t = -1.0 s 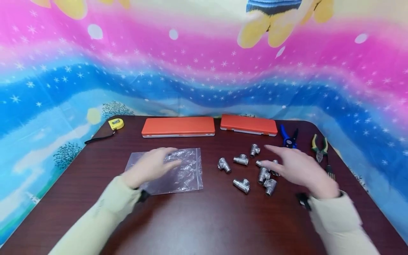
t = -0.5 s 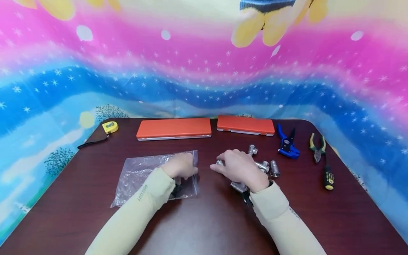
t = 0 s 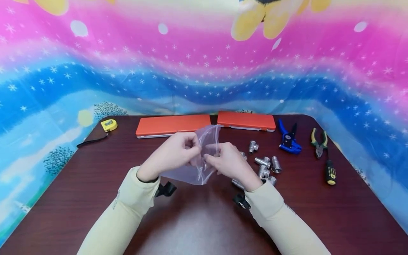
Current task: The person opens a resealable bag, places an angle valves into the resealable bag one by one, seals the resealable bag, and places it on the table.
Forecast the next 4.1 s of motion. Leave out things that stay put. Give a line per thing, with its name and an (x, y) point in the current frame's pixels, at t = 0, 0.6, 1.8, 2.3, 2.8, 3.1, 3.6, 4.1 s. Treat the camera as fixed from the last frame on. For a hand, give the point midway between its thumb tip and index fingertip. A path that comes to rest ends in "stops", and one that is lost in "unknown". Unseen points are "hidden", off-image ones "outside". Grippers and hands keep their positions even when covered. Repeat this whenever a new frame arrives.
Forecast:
clear resealable plastic bag: (193, 157) (199, 157) (194, 163) (177, 171) (182, 172) (179, 174) (181, 178) (183, 177)
left hand: (195, 152) (196, 146) (179, 158) (170, 160) (176, 155) (177, 154) (181, 170) (187, 174)
right hand: (200, 154) (198, 150) (208, 151) (198, 169) (200, 160) (202, 165) (200, 169) (207, 165)

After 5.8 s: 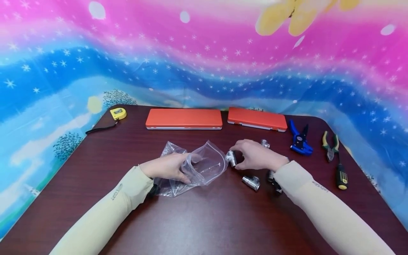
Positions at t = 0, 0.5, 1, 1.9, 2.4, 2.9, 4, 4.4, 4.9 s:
silver angle valve: (231, 158) (218, 152) (203, 165) (204, 170) (204, 170) (204, 170) (204, 170) hidden hidden
silver angle valve: (251, 155) (251, 155) (251, 155) (251, 155) (251, 155) (251, 157) (214, 155) (204, 162) (203, 167)
right hand: (229, 159) (217, 153) (203, 169) (237, 148) (249, 155) (245, 159) (207, 159) (197, 166) (198, 166)

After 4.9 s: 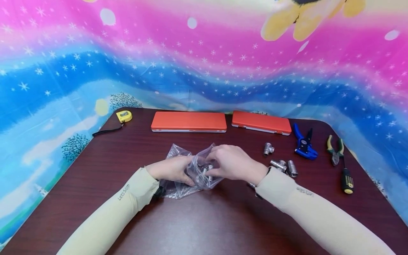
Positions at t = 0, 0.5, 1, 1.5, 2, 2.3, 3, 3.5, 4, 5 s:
silver angle valve: (257, 185) (257, 185) (258, 185) (254, 178) (225, 157) (211, 158) hidden hidden hidden hidden
silver angle valve: (292, 169) (292, 169) (292, 169) (292, 169) (292, 169) (292, 169) (292, 169) (292, 169) (294, 168) (251, 150)
right hand: (204, 168) (247, 172) (252, 186) (248, 178) (220, 158) (205, 163) (212, 157) (278, 151) (287, 167) (246, 151)

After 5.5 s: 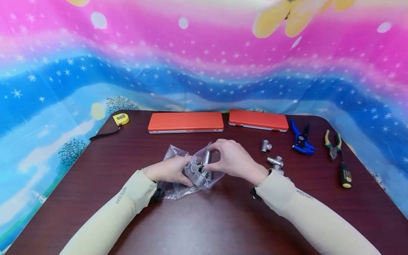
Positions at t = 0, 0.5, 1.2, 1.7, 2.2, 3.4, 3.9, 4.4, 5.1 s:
silver angle valve: hidden hidden (284, 183) (286, 183) (260, 163) hidden hidden hidden hidden
silver angle valve: (266, 146) (266, 146) (266, 146) (266, 146) (266, 146) (266, 146) (266, 146) (266, 146) (255, 139)
right hand: (203, 159) (215, 155) (279, 181) (280, 186) (255, 166) (223, 156) (269, 146) (262, 146) (252, 143)

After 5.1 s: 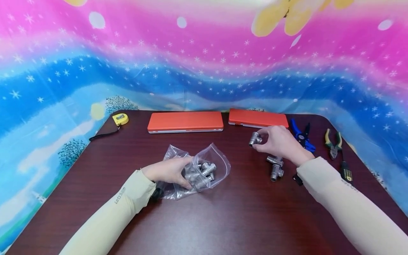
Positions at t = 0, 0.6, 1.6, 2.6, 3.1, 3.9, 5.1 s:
silver angle valve: (255, 139) (212, 161) hidden hidden hidden hidden hidden
silver angle valve: (276, 172) (276, 172) (276, 172) (276, 172) (276, 175) (219, 164) hidden
right hand: (251, 142) (209, 163) (249, 151) (271, 173) (270, 178) (215, 164) (272, 159)

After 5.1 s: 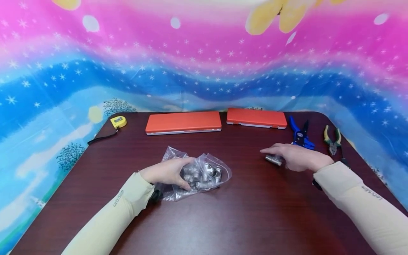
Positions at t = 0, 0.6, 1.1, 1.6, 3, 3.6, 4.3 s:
clear resealable plastic bag: (193, 174) (193, 174) (193, 174) (192, 174) (188, 177) (190, 180) (219, 149)
silver angle valve: (274, 160) (274, 162) (251, 157) (214, 165) hidden hidden hidden
left hand: (191, 174) (191, 174) (191, 174) (192, 174) (193, 169) (204, 159) (193, 112)
right hand: (270, 157) (266, 163) (244, 157) (210, 165) (208, 188) (217, 180) (259, 124)

